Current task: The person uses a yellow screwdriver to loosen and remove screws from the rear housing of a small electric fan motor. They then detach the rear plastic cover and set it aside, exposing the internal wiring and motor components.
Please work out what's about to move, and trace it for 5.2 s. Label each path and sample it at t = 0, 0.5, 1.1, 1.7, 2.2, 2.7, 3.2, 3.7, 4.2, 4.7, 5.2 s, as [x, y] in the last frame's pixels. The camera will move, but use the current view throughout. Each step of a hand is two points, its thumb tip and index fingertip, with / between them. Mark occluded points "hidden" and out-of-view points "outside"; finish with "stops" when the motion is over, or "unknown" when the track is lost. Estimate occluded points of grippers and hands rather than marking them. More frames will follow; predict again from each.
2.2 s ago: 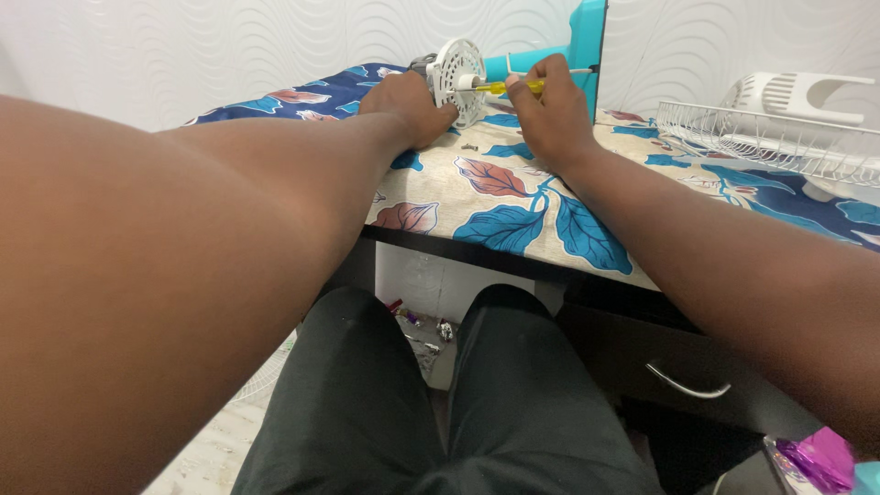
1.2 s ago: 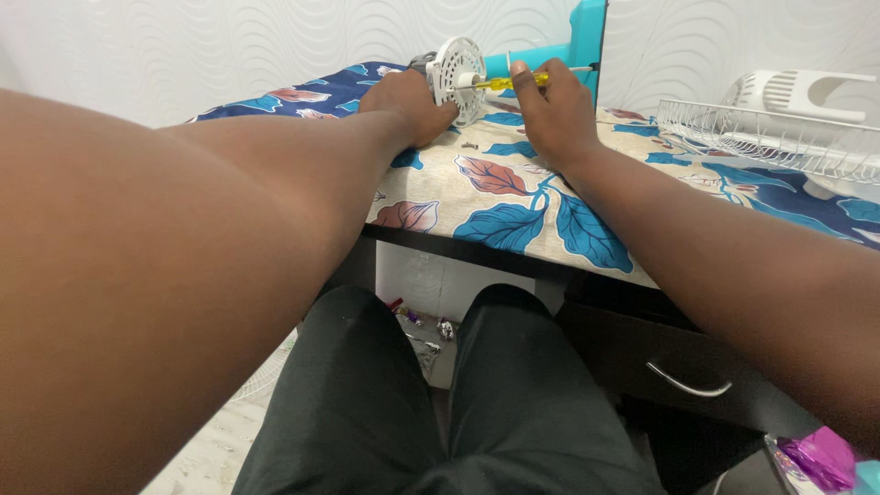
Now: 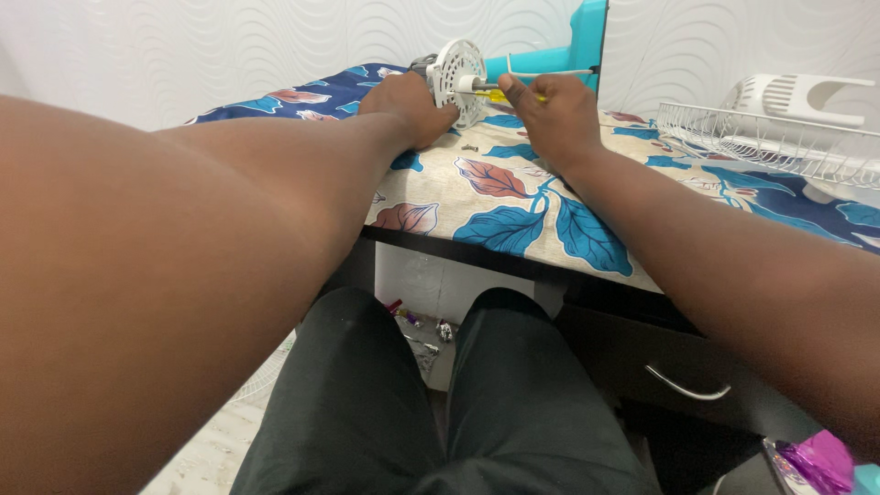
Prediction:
left hand: [455, 113]/[419, 109] [454, 111]/[418, 106] [457, 112]/[418, 107] [456, 112]/[418, 106] [455, 112]/[418, 109] [456, 113]/[420, 106] [455, 112]/[419, 106] [455, 109]/[418, 107] [448, 87]/[417, 104] [432, 72]/[418, 101] [434, 76]/[421, 101]
right hand: [506, 87]/[526, 117] [501, 92]/[519, 74] [513, 90]/[526, 82] [507, 96]/[511, 80] [512, 94]/[512, 77] [503, 82]/[521, 111] [502, 91]/[513, 76] [507, 75]/[527, 94] [512, 86]/[523, 75] [509, 90]/[519, 75] [503, 81]/[528, 103]

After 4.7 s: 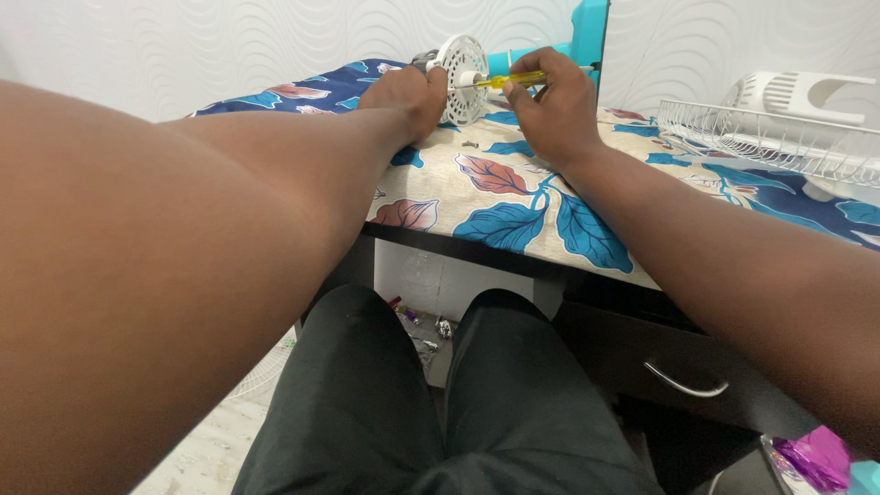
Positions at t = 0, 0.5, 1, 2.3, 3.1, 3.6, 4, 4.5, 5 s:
right hand: [510, 87]/[520, 72] [504, 78]/[528, 100] [507, 86]/[519, 71] [500, 80]/[525, 115] [499, 94]/[513, 85] [495, 87]/[513, 94] [498, 88]/[516, 93] [496, 96]/[511, 82] [496, 82]/[513, 98]

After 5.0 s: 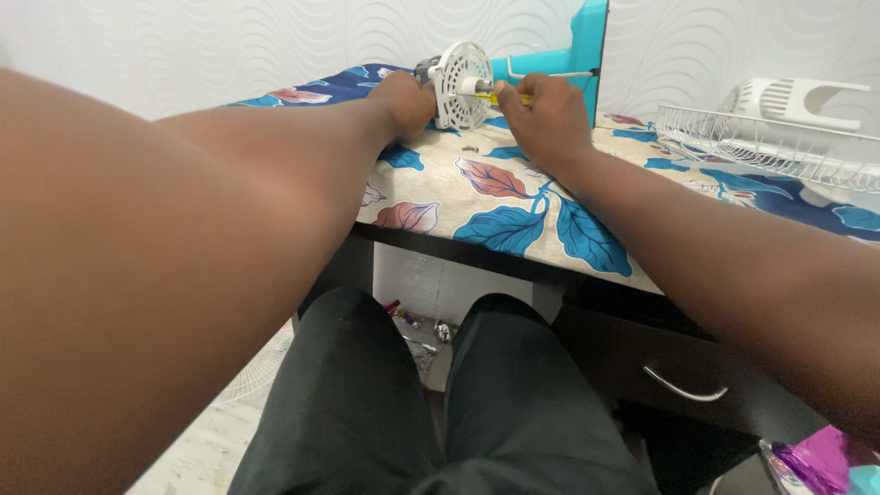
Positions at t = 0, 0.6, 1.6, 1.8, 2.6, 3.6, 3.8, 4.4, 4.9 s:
yellow screwdriver: [495, 98] [498, 90] [500, 99] [511, 118] hidden hidden hidden hidden hidden
fan motor with round white cover: [459, 84] [457, 81] [456, 80] [456, 80] [457, 80] [472, 68] [476, 70] stops
small metal screw: [470, 148] [470, 148] [470, 148] [470, 148] [471, 141] [493, 88] stops
left hand: [438, 83]/[420, 104] [434, 81]/[420, 101] [434, 78]/[414, 96] [431, 75]/[415, 94] [445, 70]/[413, 97] [452, 57]/[426, 93] stops
right hand: [497, 84]/[514, 99] [493, 99]/[507, 83] [502, 101]/[514, 107] [517, 124]/[522, 113] [475, 139]/[481, 136] [497, 91]/[502, 86] [493, 94]/[499, 86] [494, 100]/[499, 93] [494, 99]/[502, 95]

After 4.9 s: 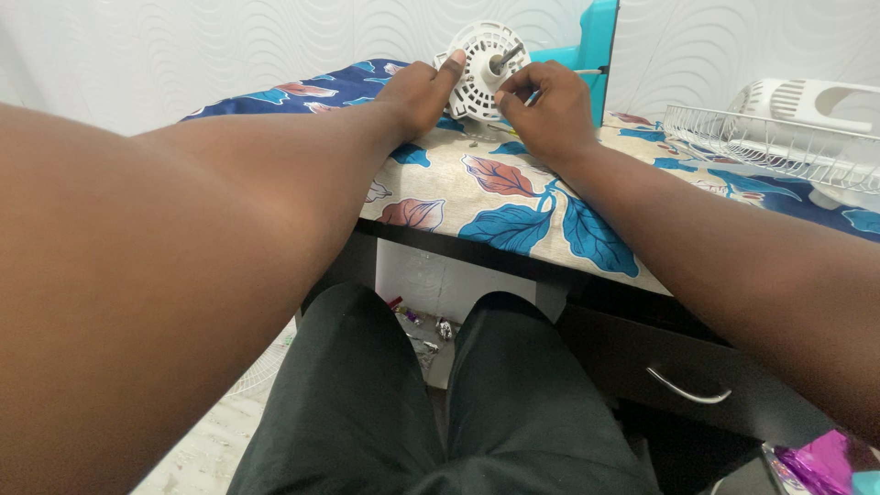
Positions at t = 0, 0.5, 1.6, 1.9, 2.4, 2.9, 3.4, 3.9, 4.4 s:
fan motor with round white cover: [484, 70] [478, 64] [453, 66] stops
left hand: [460, 55]/[441, 101] [456, 51]/[431, 89] [437, 50]/[412, 87] stops
right hand: [499, 96]/[508, 92] [498, 101]/[501, 91] [512, 103]/[515, 87] [509, 104]/[510, 88] [509, 105]/[504, 86] [513, 96]/[519, 86] [508, 88]/[524, 76] [508, 79]/[525, 92] [519, 86]/[527, 77]

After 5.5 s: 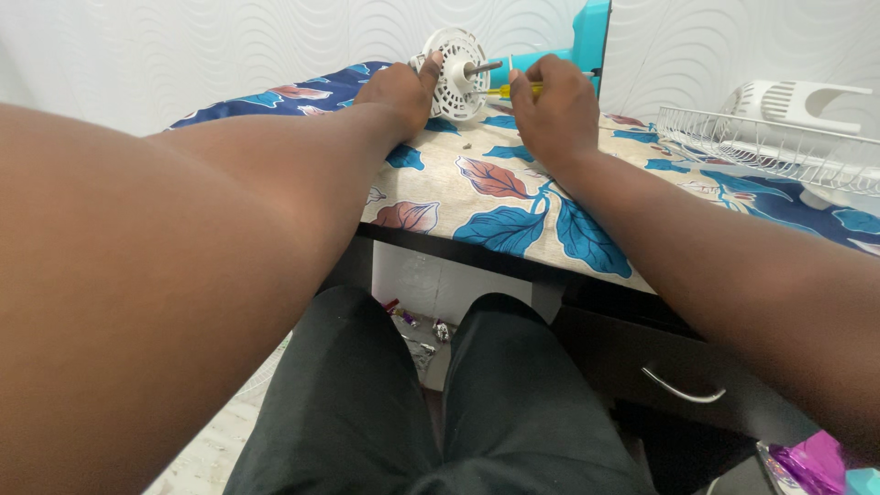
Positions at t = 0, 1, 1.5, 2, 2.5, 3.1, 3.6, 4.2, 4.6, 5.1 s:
right hand: [514, 74]/[532, 84] [513, 78]/[528, 98] [518, 87]/[527, 71] [515, 89]/[524, 73] [511, 78]/[530, 93] [514, 76]/[536, 103] [518, 77]/[531, 122] [504, 85]/[533, 120] [522, 79]/[533, 68] [526, 72]/[533, 82]

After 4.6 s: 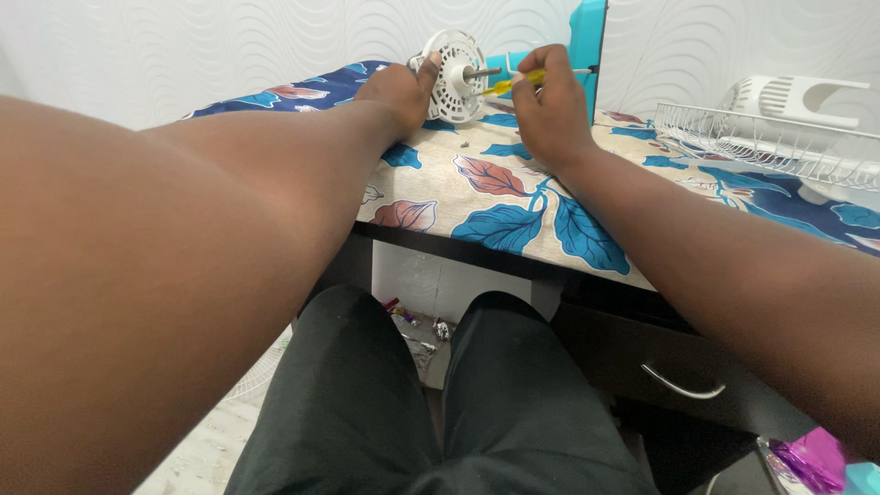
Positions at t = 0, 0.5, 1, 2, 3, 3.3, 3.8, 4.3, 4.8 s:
right hand: [519, 77]/[531, 66] [524, 70]/[530, 80] [510, 73]/[538, 109] [519, 69]/[538, 76] [515, 91]/[521, 71] [521, 90]/[522, 71] [513, 69]/[542, 99] [519, 62]/[543, 86] [523, 59]/[543, 96]

